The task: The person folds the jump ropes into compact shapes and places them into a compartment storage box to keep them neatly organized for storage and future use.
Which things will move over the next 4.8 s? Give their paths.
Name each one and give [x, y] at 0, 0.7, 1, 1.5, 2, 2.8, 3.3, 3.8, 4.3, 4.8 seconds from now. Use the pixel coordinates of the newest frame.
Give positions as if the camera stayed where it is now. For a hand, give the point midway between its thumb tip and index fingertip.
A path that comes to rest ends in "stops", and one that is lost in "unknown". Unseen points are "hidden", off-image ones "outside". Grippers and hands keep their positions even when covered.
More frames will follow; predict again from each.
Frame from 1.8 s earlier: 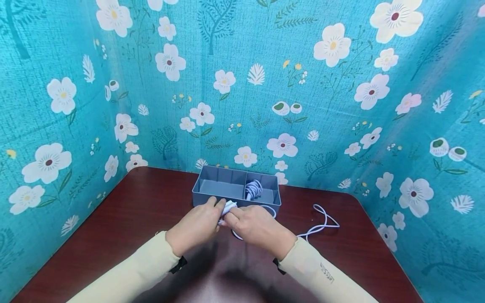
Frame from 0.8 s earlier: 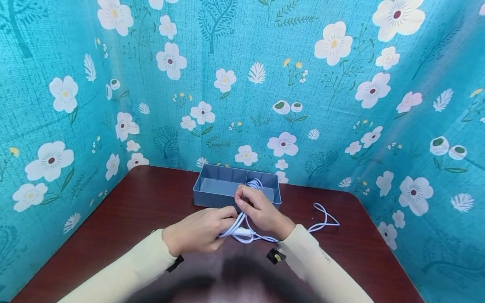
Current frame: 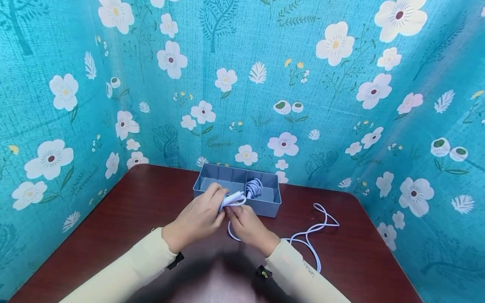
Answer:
light blue jump rope: [230, 200] [224, 201] [226, 204] [229, 216] [228, 216] [228, 221] [226, 197] [222, 200] [223, 208] [224, 213]
left hand: [229, 201] [214, 202] [218, 205] [221, 214] [222, 207] [220, 208] [216, 192] [212, 194] [215, 200] [220, 205]
right hand: [227, 210] [227, 222] [226, 222] [232, 217] [233, 209] [234, 213] [226, 213] [232, 226] [233, 217] [232, 211]

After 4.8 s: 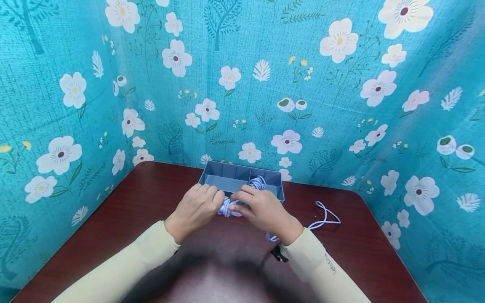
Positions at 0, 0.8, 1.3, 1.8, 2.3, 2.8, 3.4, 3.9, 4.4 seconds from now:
light blue jump rope: [227, 207] [231, 202] [228, 191] [224, 183] [224, 187] [232, 206] [235, 217] [239, 213] [233, 196]
left hand: [222, 200] [225, 192] [218, 181] [214, 172] [214, 176] [227, 193] [230, 200] [233, 193] [226, 181]
right hand: [235, 205] [241, 195] [227, 208] [222, 221] [227, 227] [247, 205] [246, 185] [242, 189] [230, 205]

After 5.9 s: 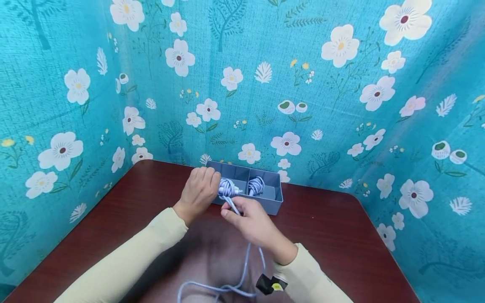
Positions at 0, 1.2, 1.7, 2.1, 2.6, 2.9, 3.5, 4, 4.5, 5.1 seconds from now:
light blue jump rope: [226, 189] [233, 203] [236, 201] [232, 185] [226, 174] [227, 177] [232, 190] [239, 204] [238, 213] [237, 204]
left hand: [219, 178] [229, 190] [233, 189] [227, 175] [218, 165] [218, 166] [225, 179] [232, 192] [234, 198] [234, 191]
right hand: [227, 213] [246, 187] [236, 198] [220, 216] [213, 224] [212, 228] [236, 207] [249, 187] [249, 190] [240, 200]

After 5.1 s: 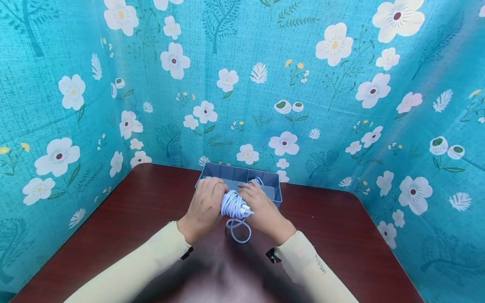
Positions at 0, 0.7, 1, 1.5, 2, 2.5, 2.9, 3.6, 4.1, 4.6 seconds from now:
light blue jump rope: [234, 205] [229, 185] [226, 181] [216, 167] [217, 172] [213, 167] [208, 163] [207, 163] [213, 174] [226, 192]
left hand: [231, 192] [223, 172] [221, 169] [209, 158] [210, 162] [204, 157] [196, 154] [195, 154] [205, 164] [221, 182]
right hand: [238, 201] [228, 211] [223, 214] [224, 212] [221, 217] [227, 228] [221, 223] [223, 235] [241, 208] [243, 187]

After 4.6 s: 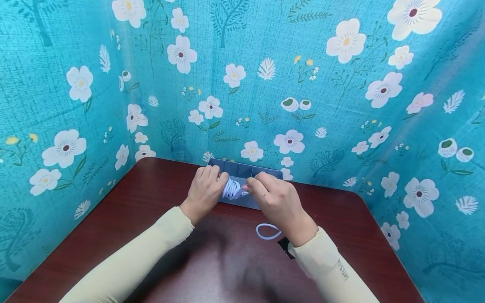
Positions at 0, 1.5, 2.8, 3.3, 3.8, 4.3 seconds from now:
light blue jump rope: [232, 189] [243, 208] [227, 172] [228, 181] [239, 201] [241, 207]
left hand: [226, 179] [240, 193] [217, 162] [220, 172] [234, 189] [237, 193]
right hand: [250, 185] [249, 184] [213, 227] [233, 221] [256, 185] [265, 174]

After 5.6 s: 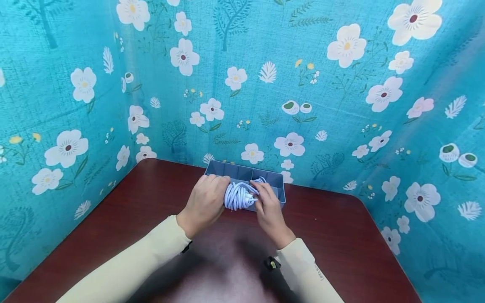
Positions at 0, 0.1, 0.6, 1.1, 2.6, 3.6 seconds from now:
light blue jump rope: [238, 196] [238, 195] [233, 188] [229, 184] [237, 211] [236, 219]
left hand: [234, 186] [231, 185] [225, 177] [221, 175] [234, 198] [237, 207]
right hand: [256, 188] [256, 189] [235, 206] [234, 202] [239, 207] [247, 212]

